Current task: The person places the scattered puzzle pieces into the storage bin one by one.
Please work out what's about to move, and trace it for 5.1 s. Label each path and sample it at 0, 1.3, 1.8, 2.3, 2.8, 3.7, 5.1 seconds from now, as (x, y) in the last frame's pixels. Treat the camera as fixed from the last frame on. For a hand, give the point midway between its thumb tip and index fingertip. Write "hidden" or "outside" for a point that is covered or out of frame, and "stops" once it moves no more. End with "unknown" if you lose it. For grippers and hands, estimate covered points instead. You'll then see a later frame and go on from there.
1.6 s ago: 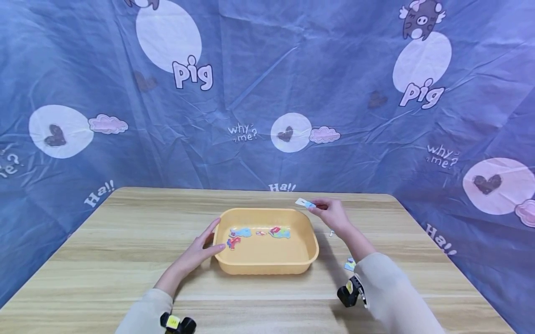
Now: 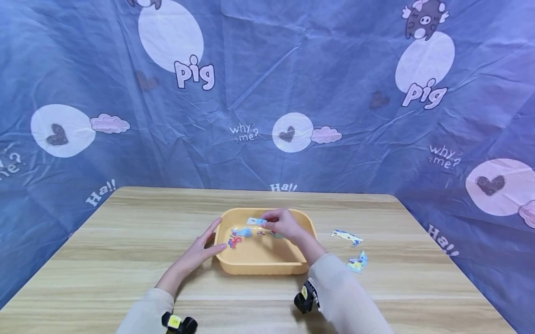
small blue and white puzzle piece: (257, 222) (254, 238) (254, 238) (254, 240) stops
right hand: (265, 225) (262, 239) (261, 240) (261, 239) (263, 233) (301, 214) (363, 231)

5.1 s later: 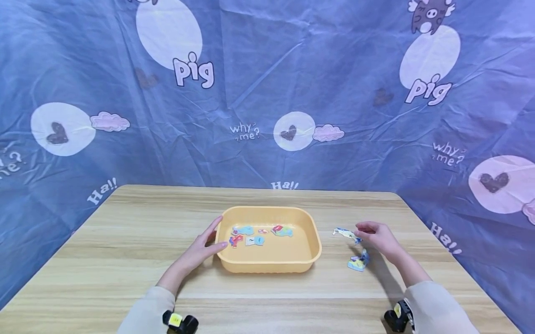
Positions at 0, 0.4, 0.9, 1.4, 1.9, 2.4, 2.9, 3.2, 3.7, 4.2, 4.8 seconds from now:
long cream and blue puzzle piece: (348, 234) (348, 234) (349, 234) (349, 234) (349, 234) (349, 232) (344, 225) (337, 218) (322, 208) (302, 207) (282, 215)
right hand: (363, 230) (367, 236) (367, 239) (364, 242) (363, 243) (363, 243) (356, 234) (350, 226) (335, 216) (314, 214) (295, 221)

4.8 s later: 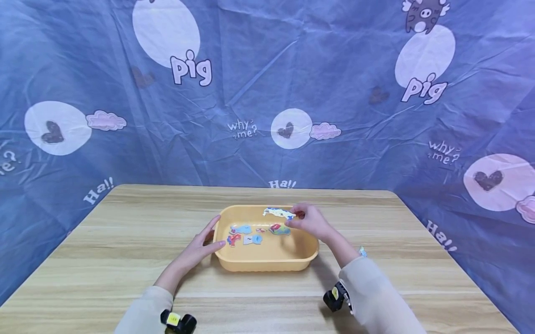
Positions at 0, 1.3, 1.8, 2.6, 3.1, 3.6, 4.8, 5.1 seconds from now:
long cream and blue puzzle piece: (280, 213) (275, 219) (274, 228) (276, 234) (278, 235) (278, 239) stops
right hand: (293, 220) (288, 223) (284, 236) (289, 243) (290, 243) (292, 246) (291, 237) (293, 230)

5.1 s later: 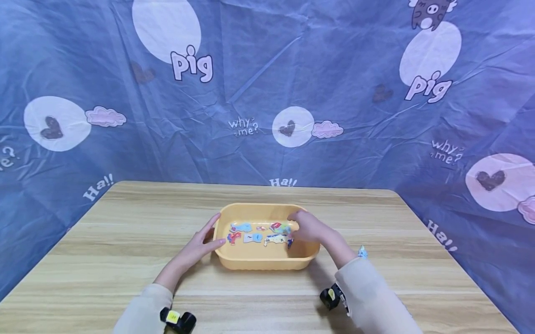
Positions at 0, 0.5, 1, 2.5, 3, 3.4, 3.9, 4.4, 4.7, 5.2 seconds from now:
blue and yellow puzzle piece: (362, 253) (362, 253) (362, 253) (356, 259) (354, 254) (352, 252) (352, 251) stops
right hand: (294, 229) (306, 215) (337, 218) (369, 258) (369, 258) (367, 257) (364, 256) stops

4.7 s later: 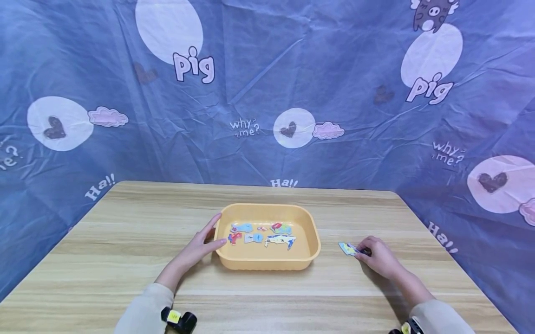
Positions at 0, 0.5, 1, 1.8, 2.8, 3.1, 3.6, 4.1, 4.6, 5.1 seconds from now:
blue and yellow puzzle piece: (350, 250) (350, 249) (350, 249) (348, 246) (337, 223) (329, 215) (312, 208) (293, 207) (275, 210) (258, 216)
right hand: (364, 256) (362, 254) (361, 254) (360, 252) (348, 229) (340, 220) (323, 213) (302, 211) (283, 213) (266, 221)

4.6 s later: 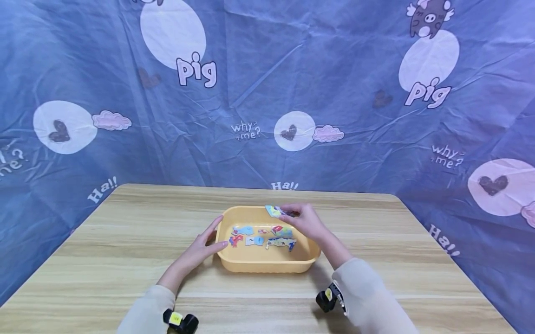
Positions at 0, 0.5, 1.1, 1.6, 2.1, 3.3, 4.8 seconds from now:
blue and yellow puzzle piece: (276, 212) (259, 218) (244, 229) (239, 238) (236, 244) (236, 253) (241, 256)
right hand: (284, 215) (267, 222) (254, 231) (247, 242) (244, 246) (243, 257) (249, 247)

